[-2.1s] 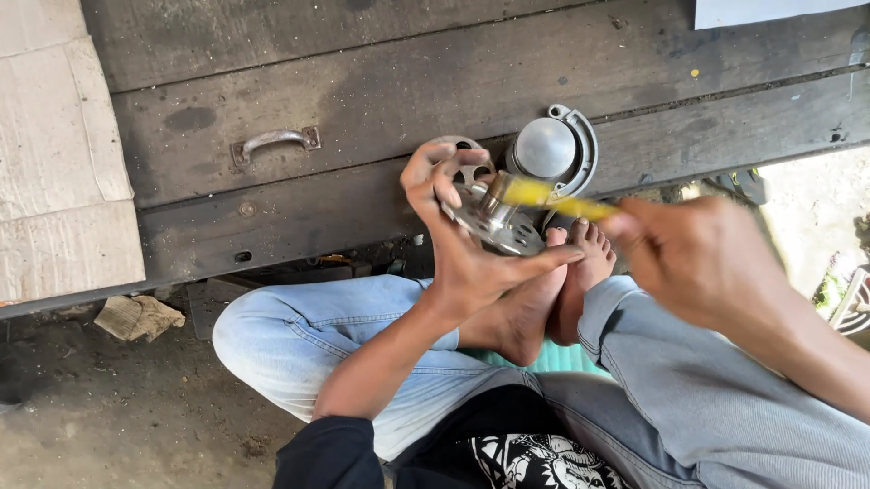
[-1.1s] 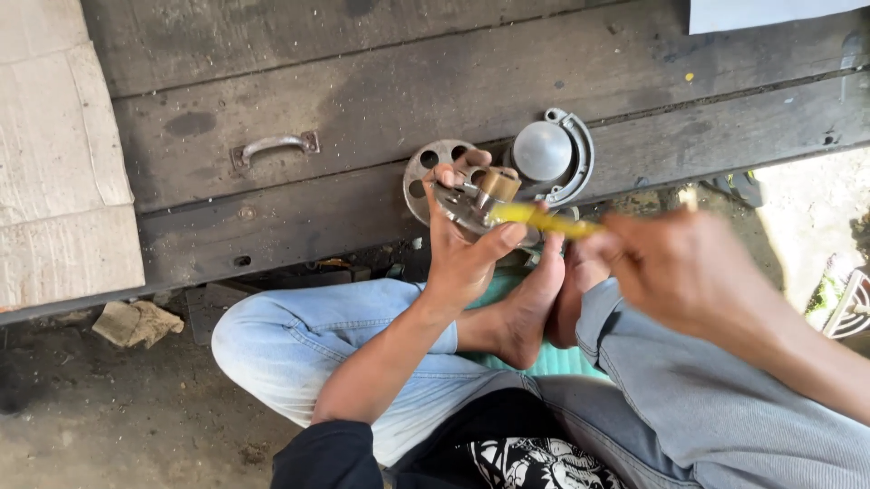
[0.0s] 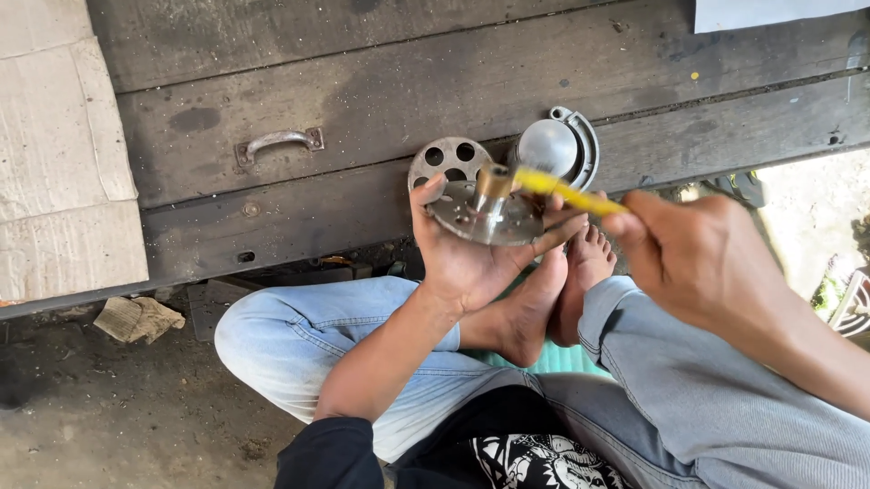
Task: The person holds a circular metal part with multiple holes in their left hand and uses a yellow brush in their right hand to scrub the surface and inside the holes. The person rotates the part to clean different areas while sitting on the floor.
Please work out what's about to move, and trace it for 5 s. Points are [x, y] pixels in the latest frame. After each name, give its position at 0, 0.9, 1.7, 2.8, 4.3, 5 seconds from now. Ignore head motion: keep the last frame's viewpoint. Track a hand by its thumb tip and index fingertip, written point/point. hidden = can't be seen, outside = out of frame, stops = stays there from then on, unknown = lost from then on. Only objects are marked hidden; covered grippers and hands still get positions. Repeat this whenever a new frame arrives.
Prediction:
round metal plate with holes and hub: [485, 217] [479, 222] [488, 226] [495, 222] [500, 223] [504, 201]
yellow brush: [574, 196] [557, 197] [549, 218] [563, 203] [528, 219] [503, 227]
left hand: [436, 175]/[534, 189] [421, 181]/[542, 192] [427, 183]/[523, 186] [434, 181]/[502, 153] [454, 176]/[513, 163] [463, 151]/[518, 138]
right hand: [614, 222]/[640, 253] [599, 222]/[617, 233] [537, 292]/[562, 236] [600, 229]/[623, 253] [571, 240]/[580, 282] [544, 247]/[571, 281]

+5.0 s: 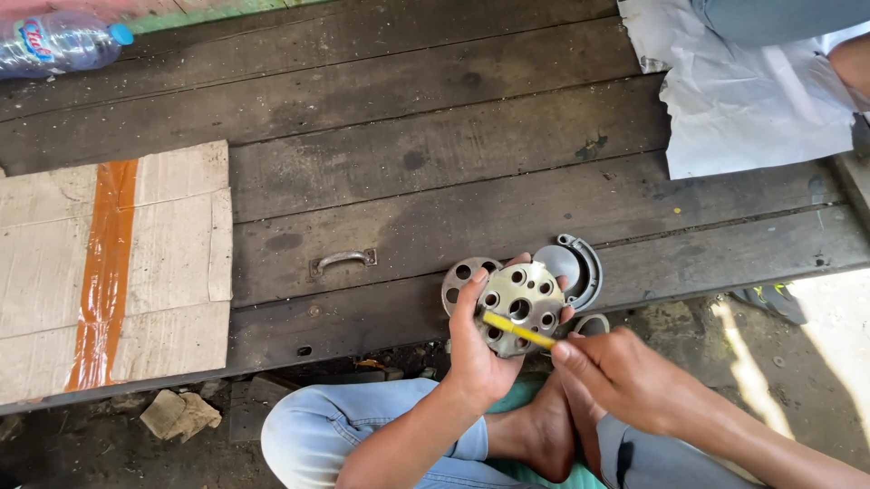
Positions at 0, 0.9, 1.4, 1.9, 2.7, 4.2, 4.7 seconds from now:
round metal plate with holes and hub: [519, 310] [502, 316] [498, 312] [498, 315] [507, 321] stops
yellow brush: [522, 333] [526, 329] [522, 334] [531, 327] [513, 355] [542, 307] [535, 322]
left hand: [485, 270]/[528, 261] [467, 277]/[509, 269] [464, 275]/[508, 265] [465, 278]/[511, 268] [474, 281]/[522, 277] [475, 286]/[517, 277] [481, 287]/[525, 278]
right hand: [559, 351]/[587, 385] [560, 348]/[591, 382] [560, 352]/[591, 381] [564, 346]/[597, 385] [554, 368]/[591, 395] [576, 332]/[589, 369] [572, 348]/[610, 390]

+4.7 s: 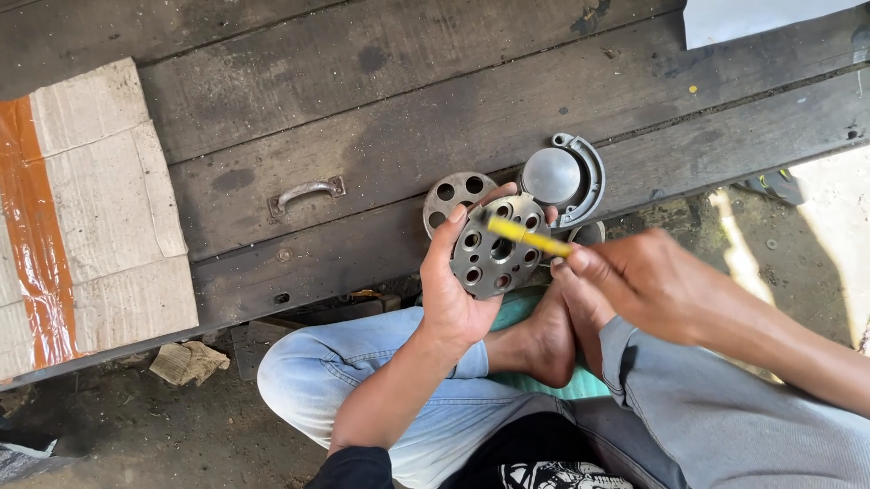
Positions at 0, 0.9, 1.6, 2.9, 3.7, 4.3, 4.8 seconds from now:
round metal plate with holes and hub: [500, 247] [500, 246] [502, 250] [497, 247] [488, 244] [485, 243] [472, 239]
yellow brush: [530, 239] [523, 248] [538, 221] [530, 231] [522, 243] [511, 256] [495, 263]
left hand: [464, 208]/[516, 190] [463, 207]/[513, 191] [469, 212]/[519, 193] [457, 207]/[509, 190] [449, 208]/[501, 187] [438, 213]/[486, 184] [418, 218]/[463, 181]
right hand: [572, 263]/[614, 304] [567, 267]/[619, 297] [576, 244]/[619, 294] [568, 257]/[612, 311] [560, 266]/[606, 310] [549, 258]/[592, 308] [532, 284]/[565, 325]

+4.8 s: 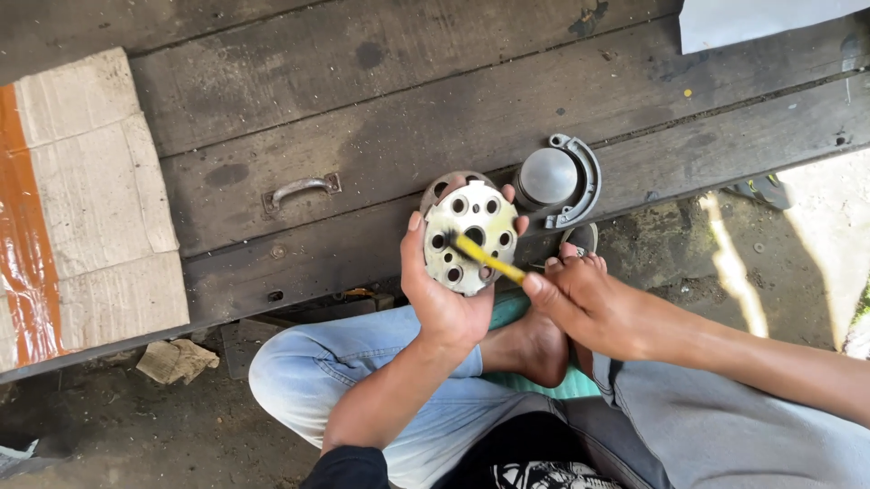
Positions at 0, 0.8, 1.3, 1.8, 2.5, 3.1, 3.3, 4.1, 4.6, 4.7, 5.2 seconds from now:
round metal plate with holes and hub: [470, 238] [441, 230] [439, 229] [475, 233] [466, 233] [480, 242] [469, 238] [457, 241] [470, 239] [459, 235] [454, 232]
yellow brush: [492, 262] [474, 262] [488, 283] [486, 285] [507, 287] [483, 289] [480, 284] [485, 291] [481, 285] [484, 289] [474, 294]
left hand: [417, 215]/[461, 179] [378, 227]/[414, 174] [382, 222]/[418, 174] [420, 211]/[468, 175] [417, 221]/[451, 178] [431, 236]/[460, 187] [413, 239]/[437, 183] [406, 243]/[431, 187] [423, 235]/[449, 188] [412, 236]/[432, 183] [411, 231]/[432, 184]
right hand: [529, 283]/[561, 324] [524, 271]/[562, 315] [521, 270]/[562, 318] [528, 302]/[564, 324] [549, 301]/[582, 320] [523, 307]/[559, 328] [523, 304]/[561, 330] [529, 317]/[544, 327] [522, 308]/[556, 332] [525, 310]/[556, 338] [517, 314]/[555, 344]

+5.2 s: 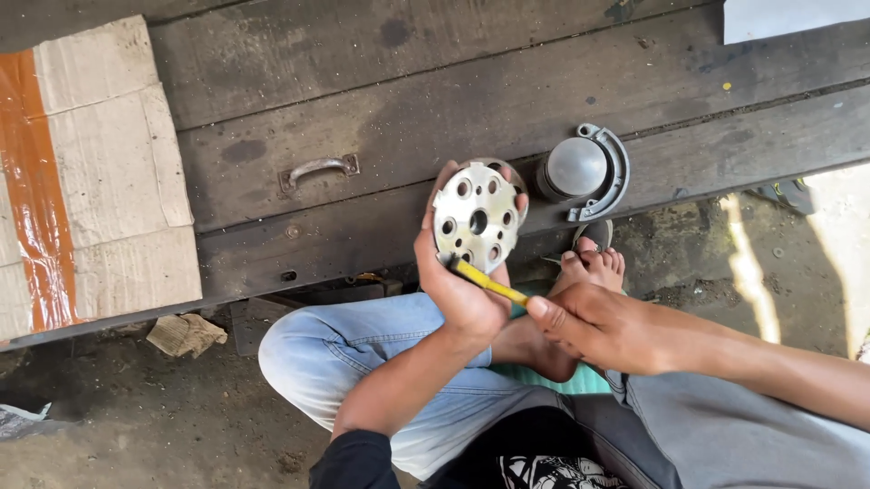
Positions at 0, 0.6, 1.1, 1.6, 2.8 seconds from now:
round metal plate with holes and hub: [476, 220] [477, 225] [485, 224] [476, 223] [500, 233]
yellow brush: [491, 285] [516, 280] [504, 258] [523, 269] [521, 261]
left hand: [432, 217]/[456, 169] [433, 212]/[472, 171] [438, 206]/[482, 163] [431, 205]/[470, 159] [451, 219]/[491, 171]
right hand: [535, 308]/[571, 340] [556, 295]/[590, 324] [548, 278]/[583, 303] [563, 285]/[594, 313] [559, 279]/[591, 312]

